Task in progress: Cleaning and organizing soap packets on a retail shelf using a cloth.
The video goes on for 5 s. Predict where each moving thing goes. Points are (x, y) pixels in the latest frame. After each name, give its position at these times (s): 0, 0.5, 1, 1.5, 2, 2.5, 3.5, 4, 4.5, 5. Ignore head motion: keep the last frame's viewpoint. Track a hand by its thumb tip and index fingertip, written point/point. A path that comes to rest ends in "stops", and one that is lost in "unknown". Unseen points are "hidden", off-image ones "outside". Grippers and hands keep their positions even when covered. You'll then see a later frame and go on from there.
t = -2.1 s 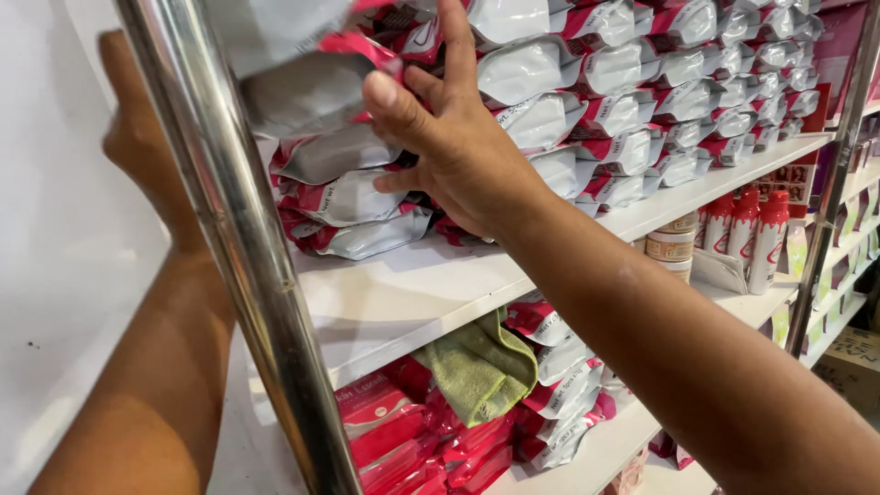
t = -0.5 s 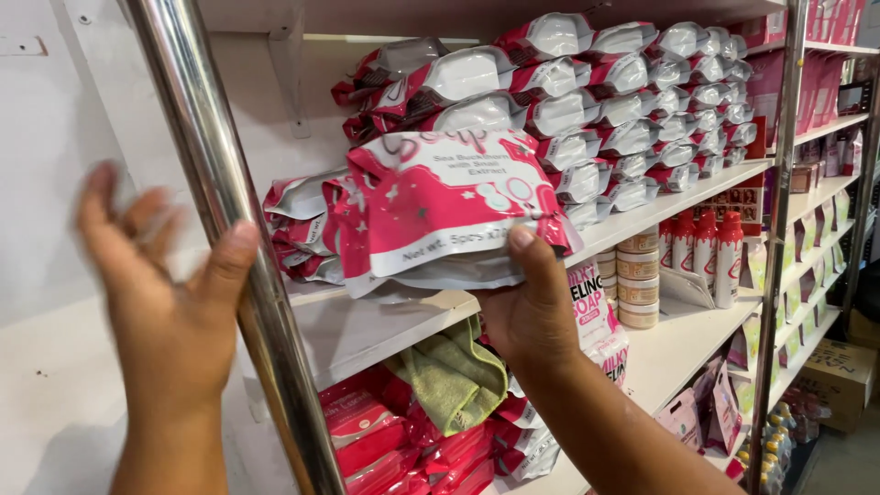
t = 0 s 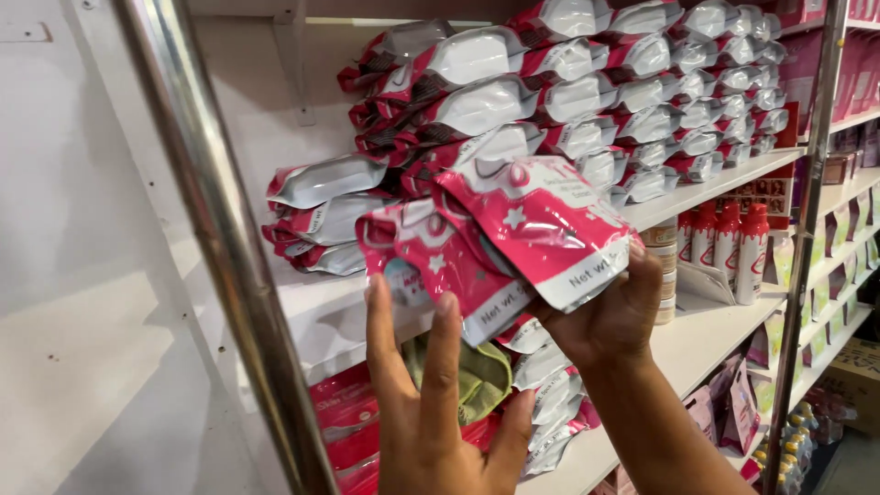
pair of pink and white soap packets: (502, 241) (639, 276) (740, 291) (712, 336) (664, 344) (644, 337) (682, 355) stops
pair of pink and white soap packets: (323, 199) (323, 199) (323, 199) (323, 199) (323, 199) (323, 199) (323, 199) (323, 199) (340, 179) (326, 216)
left hand: (530, 391)/(443, 295) (709, 384)/(665, 317) (791, 381)/(750, 307) (724, 373)/(679, 328) (712, 409)/(671, 361) (703, 403)/(669, 369) (576, 227)/(565, 202) (356, 166)/(273, 109) (322, 211)/(286, 148) (330, 238)/(268, 176)
right hand: (636, 246)/(569, 200) (727, 290)/(668, 259) (817, 296)/(764, 282) (744, 332)/(718, 334) (674, 341)/(669, 347) (648, 335)/(655, 322) (576, 295)/(591, 241) (430, 247)/(428, 179) (402, 227)/(396, 149) (381, 240)/(423, 136)

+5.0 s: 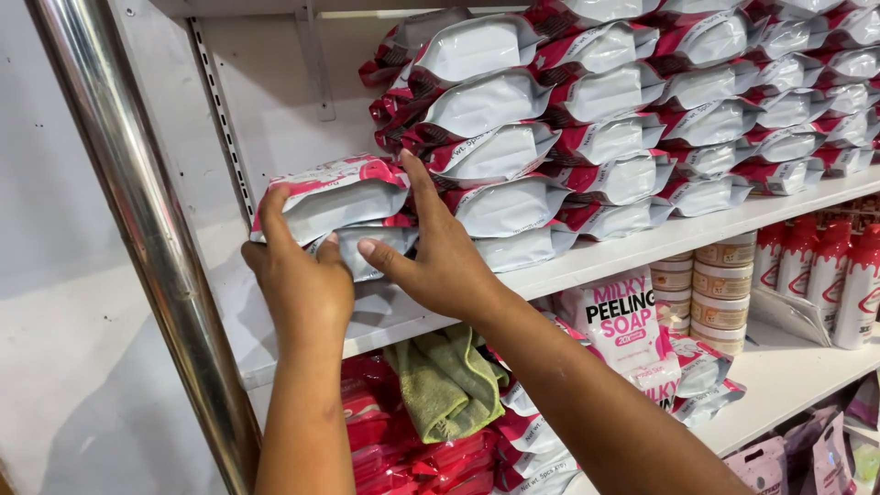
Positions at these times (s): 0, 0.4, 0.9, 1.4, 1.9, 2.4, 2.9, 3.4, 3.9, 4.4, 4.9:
pair of pink and white soap packets: (341, 217) (334, 227) (618, 303) (755, 325) (684, 328) (676, 336) (721, 343) stops
pink and white soap packet: (376, 248) (376, 248) (376, 248) (376, 248) (376, 248) (376, 248) (376, 248) (368, 248) (353, 244) (334, 297) (399, 375)
left hand: (329, 241)/(276, 185) (372, 320)/(303, 294) (606, 394)/(610, 371) (779, 415)/(758, 341) (736, 404)/(689, 346) (676, 369)/(652, 336) (481, 261)/(471, 233) (371, 245)/(335, 215) (352, 285)/(328, 229) (359, 332)/(328, 278) (448, 462)/(434, 410)
right hand: (365, 249)/(414, 152) (387, 321)/(445, 202) (626, 362)/(765, 321) (757, 382)/(838, 326) (694, 366)/(722, 313) (685, 369)/(714, 292) (689, 328)/(742, 285) (459, 290)/(461, 236) (386, 281)/(390, 205) (406, 294)/(419, 234) (474, 448)/(472, 342)

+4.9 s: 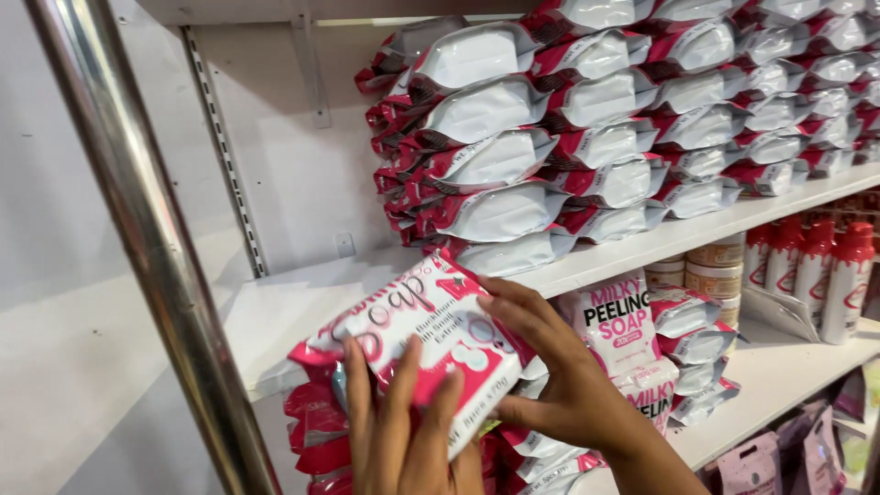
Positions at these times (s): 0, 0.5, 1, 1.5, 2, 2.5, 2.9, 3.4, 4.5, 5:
green cleaning cloth: (436, 390) (436, 390) (436, 390) (446, 365) (476, 362) (511, 310) (400, 295) (349, 302) (360, 299) (528, 289)
pink and white soap packet: (413, 344) (649, 351) (722, 275) (685, 277) (694, 276) stops
left hand: (459, 415)/(448, 367) (678, 440)/(669, 405) (666, 368)/(651, 342) (527, 336)/(499, 313) (495, 359)/(466, 333) (470, 361)/(442, 315) (298, 357)/(211, 313) (304, 365)/(266, 336) (303, 361)/(263, 344) (290, 362)/(236, 346)
right hand: (481, 401)/(477, 311) (701, 378)/(683, 317) (743, 290)/(749, 254) (705, 287)/(701, 248) (626, 332)/(616, 309) (530, 348)/(555, 247) (378, 291)/(382, 246) (322, 317)/(312, 296) (377, 361)/(354, 295) (571, 330)/(570, 293)

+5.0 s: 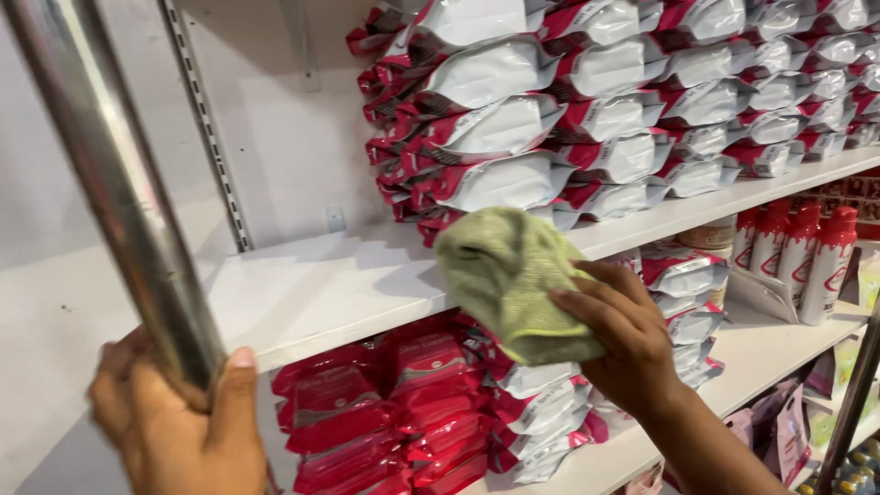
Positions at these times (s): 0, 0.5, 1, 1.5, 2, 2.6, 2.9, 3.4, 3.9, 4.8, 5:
green cleaning cloth: (516, 282) (666, 285) (611, 317) (617, 322) (595, 345) (581, 391) (631, 333) (624, 338) (651, 331) (768, 399) (789, 382)
pink and white soap packet: (523, 371) (523, 371) (525, 320) (533, 319) (510, 366) (513, 353) (556, 387) (569, 380) (573, 379) (667, 349) (726, 304)
left hand: (256, 363)/(195, 347) (456, 381)/(431, 367) (538, 348)/(498, 333) (539, 364)/(532, 331) (552, 404)/(531, 371) (526, 400)/(547, 389) (559, 398)/(562, 364) (573, 407)/(590, 374) (561, 389)/(569, 365) (593, 337)/(591, 331) (681, 370)/(636, 329)
right hand: (558, 327)/(559, 291) (626, 353)/(679, 316) (607, 371)/(622, 319) (625, 345)/(610, 320) (605, 441)/(602, 364) (595, 473)/(592, 411) (623, 377)/(624, 329) (616, 358)/(619, 323) (639, 376)/(645, 339) (730, 427)/(745, 367) (710, 414)/(803, 367)

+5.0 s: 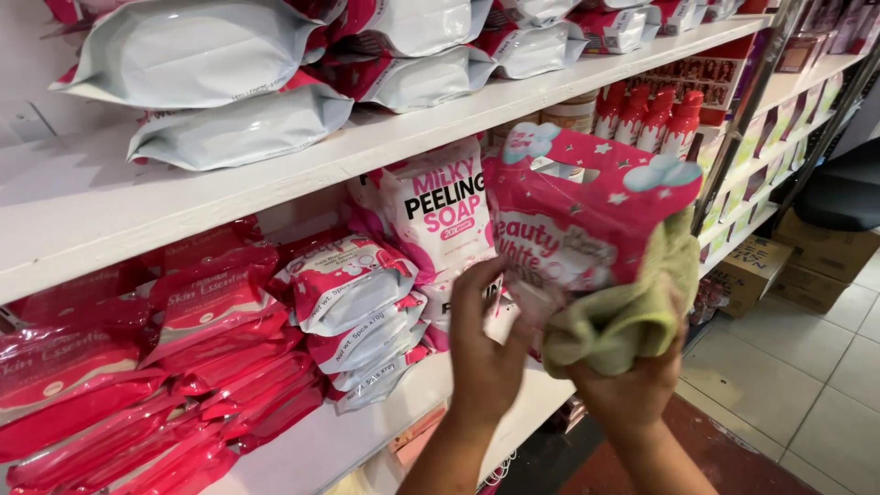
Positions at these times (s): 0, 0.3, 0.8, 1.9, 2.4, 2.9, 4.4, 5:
green cleaning cloth: (633, 313) (569, 298) (475, 309) (512, 342) (612, 307) (588, 267) (572, 313) (375, 226)
pink and white soap packet: (584, 220) (534, 291) (525, 240) (465, 260) (558, 255) (490, 261) (443, 306) (172, 214)
left hand: (525, 308)/(484, 258) (525, 347)/(515, 277) (465, 318)/(499, 284) (419, 315)/(495, 282) (505, 322)/(478, 255) (467, 301)/(464, 264) (385, 373)/(321, 300) (88, 388)/outside
right hand: (557, 346)/(650, 289) (558, 362)/(560, 294) (508, 352)/(502, 286) (505, 407)/(520, 332) (589, 312)/(603, 268) (548, 328)/(577, 276) (539, 367)/(534, 304) (341, 278)/(370, 182)

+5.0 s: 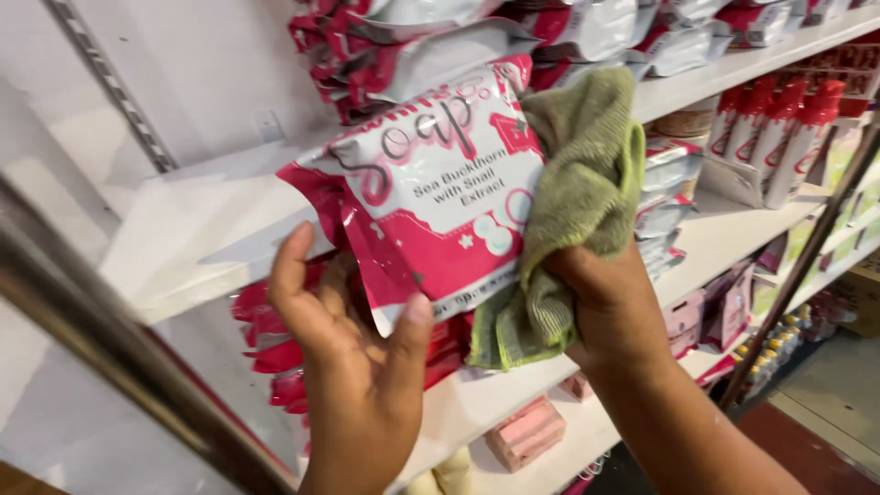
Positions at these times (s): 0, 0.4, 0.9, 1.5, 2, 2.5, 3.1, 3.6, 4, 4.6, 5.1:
green cleaning cloth: (571, 206) (424, 115) (264, 86) (256, 98) (285, 70) (358, 74) (590, 4) outside outside (653, 2) (656, 91)
pink and white soap packet: (426, 193) (273, 133) (160, 179) (179, 144) (209, 146) stops
pink and white soap packet: hidden hidden hidden hidden hidden hidden hidden outside outside outside (517, 96)
left hand: (419, 302)/(314, 229) outside (174, 233)/(167, 145) (192, 174)/(181, 154) (153, 147)/(92, 82) outside (232, 197)/outside (386, 30)/outside outside outside (477, 214)/(490, 83)
right hand: (552, 244)/(557, 172) (387, 129)/(408, 11) (247, 160)/(273, 61) (250, 162)/(273, 86) (291, 170)/(298, 52) (353, 181)/(370, 53) (520, 156)/outside (598, 68)/outside (588, 57)/outside (606, 65)/outside (587, 216)/(625, 122)

